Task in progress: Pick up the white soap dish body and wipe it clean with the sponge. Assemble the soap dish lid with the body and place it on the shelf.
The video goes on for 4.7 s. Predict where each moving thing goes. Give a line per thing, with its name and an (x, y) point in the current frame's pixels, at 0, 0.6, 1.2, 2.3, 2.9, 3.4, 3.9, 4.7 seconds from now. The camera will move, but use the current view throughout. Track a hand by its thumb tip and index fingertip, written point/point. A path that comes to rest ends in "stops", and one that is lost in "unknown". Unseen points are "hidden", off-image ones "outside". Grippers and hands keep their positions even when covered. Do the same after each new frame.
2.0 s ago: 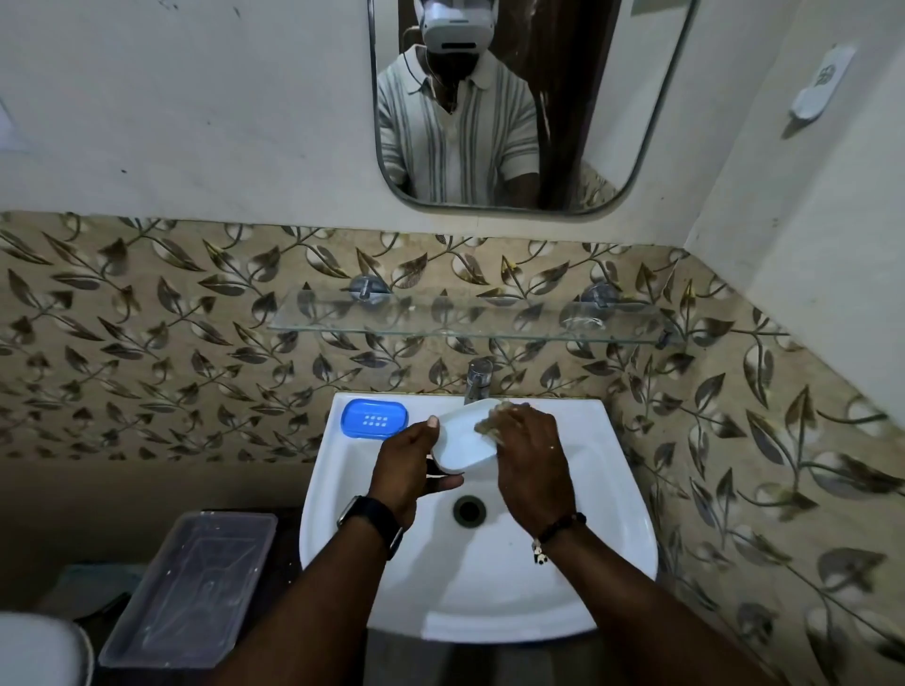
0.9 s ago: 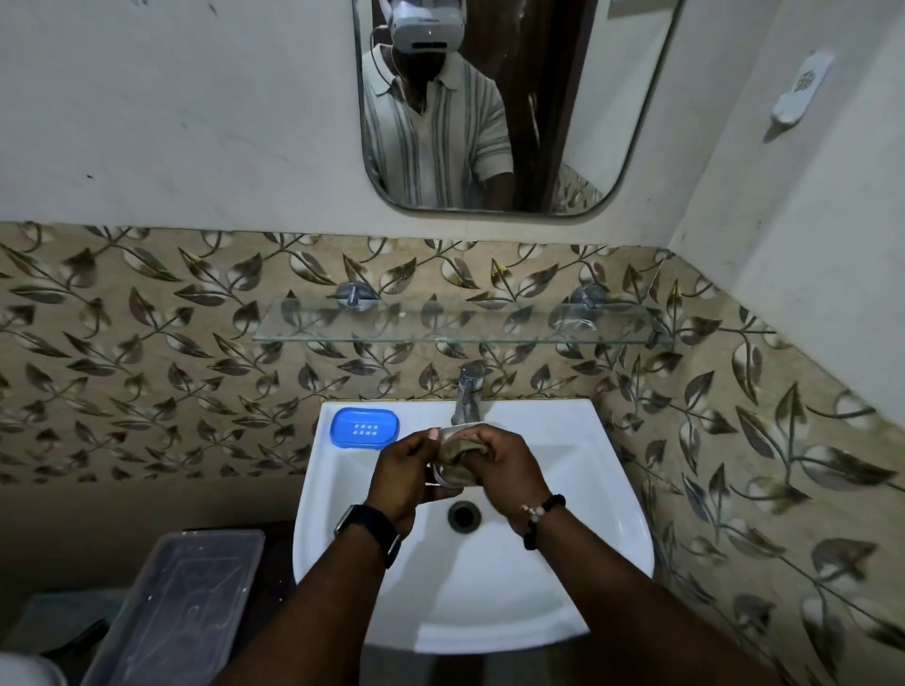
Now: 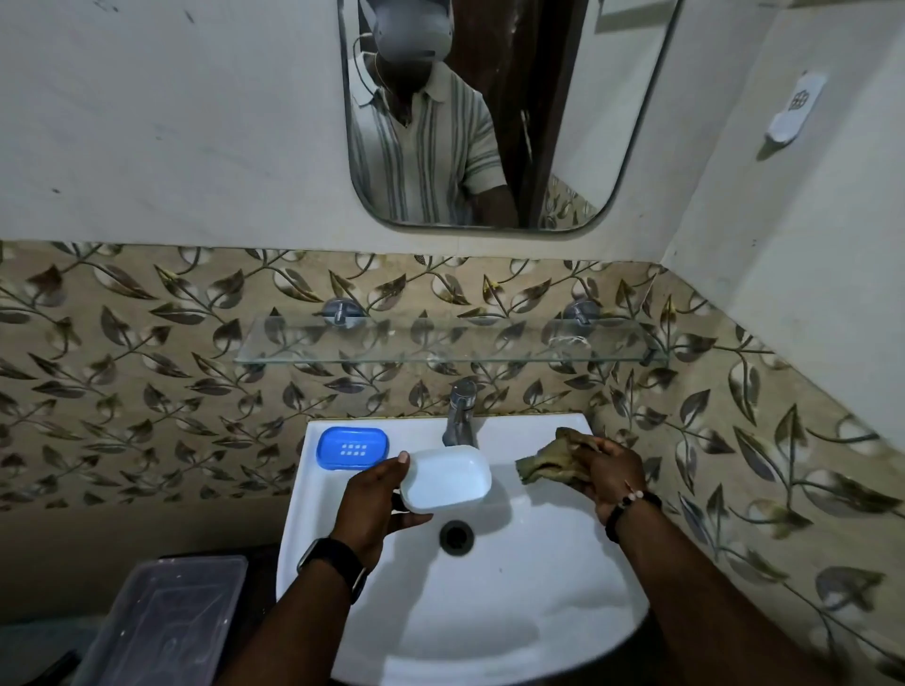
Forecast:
white soap dish half: (447, 478) (469, 473) (494, 477) (407, 519) (324, 557) (324, 531) (363, 492) (403, 438)
blue perforated soap dish half: (352, 448) (352, 448) (352, 448) (352, 448) (345, 447) (347, 422) (380, 439) (411, 467)
olive green sponge pad: (556, 461) (547, 425) (553, 433) stops
left hand: (406, 457)/(419, 462) (430, 453)/(444, 458) (456, 452)/(470, 456) (367, 501)/(379, 502) (280, 545)/(298, 540) (282, 517)/(300, 518) (317, 473)/(337, 471) (373, 469)/(372, 435)
right hand: (570, 450)/(566, 440) (563, 420)/(555, 402) (567, 453)/(546, 435) (473, 431)/(459, 417) (369, 463)/(355, 447) (375, 439)/(368, 428) (407, 416)/(396, 403) (451, 442)/(442, 436)

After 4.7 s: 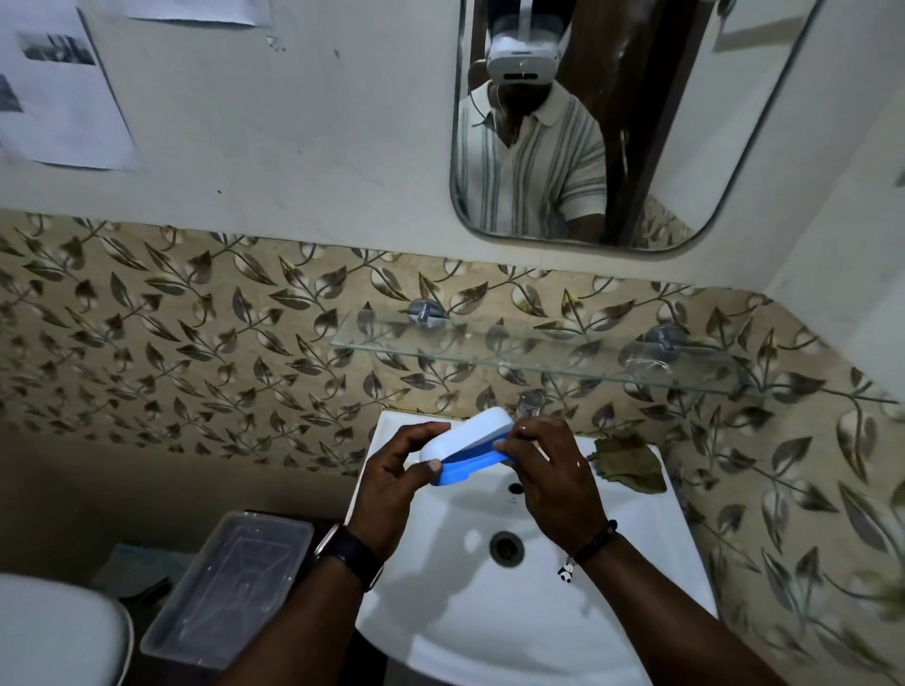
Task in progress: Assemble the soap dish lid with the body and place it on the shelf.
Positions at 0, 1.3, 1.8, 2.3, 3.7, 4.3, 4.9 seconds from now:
white soap dish half: (468, 433) (489, 426) (508, 432) (513, 435) (545, 312) (546, 311) (540, 329)
blue perforated soap dish half: (472, 463) (510, 456) (525, 453) (528, 456) (543, 348) (545, 339) (539, 354)
left hand: (438, 457)/(440, 426) (488, 443)/(477, 419) (508, 450)/(500, 415) (512, 456)/(507, 414) (523, 288)/(522, 301) (540, 317)/(523, 310) (535, 326)/(510, 318)
right hand: (513, 444)/(506, 438) (524, 441)/(532, 414) (527, 435)/(539, 414) (535, 439)/(544, 416) (589, 306)/(582, 309) (579, 295)/(583, 325) (574, 315)/(586, 338)

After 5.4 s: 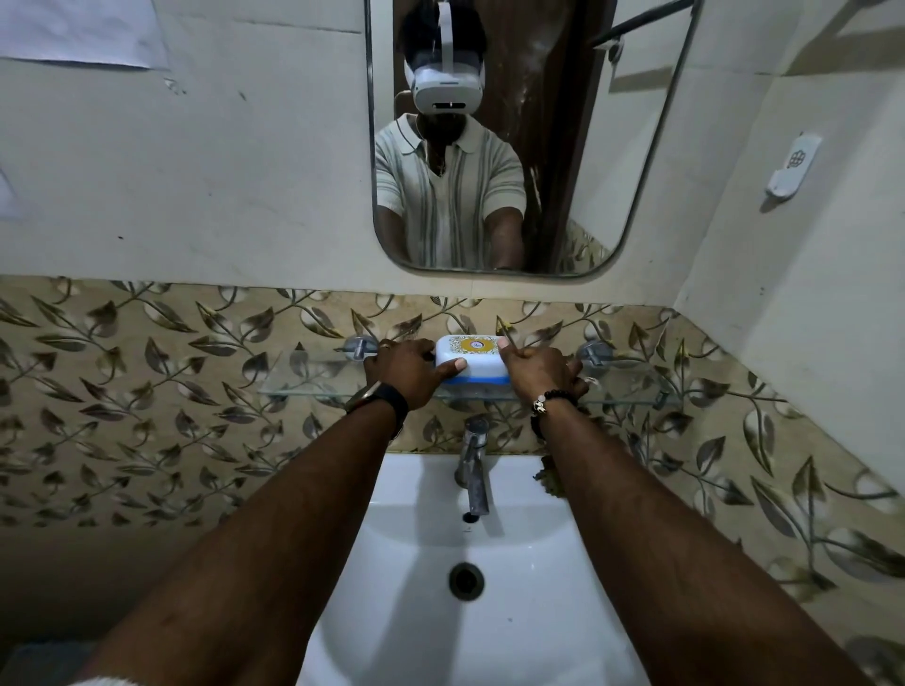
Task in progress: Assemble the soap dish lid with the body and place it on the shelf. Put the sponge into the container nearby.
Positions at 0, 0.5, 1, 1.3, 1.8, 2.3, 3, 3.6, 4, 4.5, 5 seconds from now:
blue perforated soap dish half: (474, 380) (497, 380) (478, 378) (478, 378) (478, 378) (478, 378) (478, 378) (478, 378) (478, 378) hidden hidden
olive green sponge pad: (550, 477) (550, 477) (550, 477) (550, 477) (578, 461) (586, 466) (589, 512) (550, 485) (335, 474) (107, 542) (135, 609)
left hand: (465, 357)/(439, 350) (490, 357)/(484, 345) (571, 499)/(579, 481) (586, 516)/(591, 481) (579, 507)/(573, 475) (569, 490)/(566, 469) (571, 483)/(569, 495) (522, 456)/(525, 466) (296, 465)/(301, 475) (47, 553)/(63, 554) (108, 636)/(120, 634)
right hand: (503, 337)/(514, 362) (541, 342)/(540, 346) (585, 477)/(580, 479) (602, 488)/(599, 492) (601, 470)/(601, 473) (603, 469)/(597, 473) (602, 507)/(601, 504) (577, 465)/(579, 461) (360, 438)/(365, 435) (127, 494)/(139, 489) (147, 565)/(159, 561)

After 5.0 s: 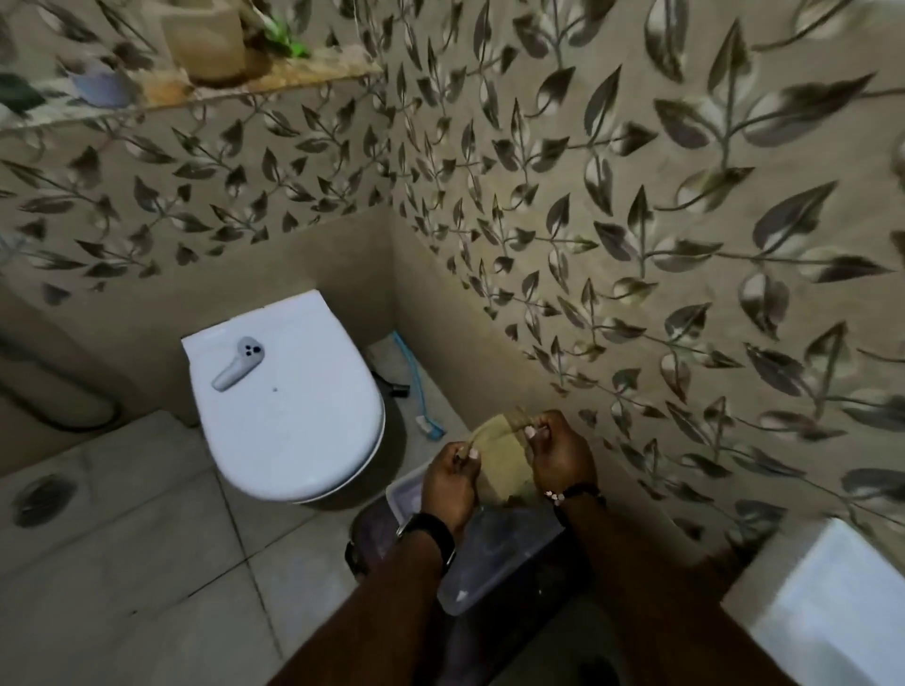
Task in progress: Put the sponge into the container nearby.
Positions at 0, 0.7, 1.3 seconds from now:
olive green sponge pad: (503, 458) (487, 467) (481, 462)
left hand: (474, 458)/(479, 460) (469, 481)/(463, 468) (491, 505)/(489, 490)
right hand: (532, 427)/(539, 429) (510, 465)/(513, 444) (484, 507)/(490, 473)

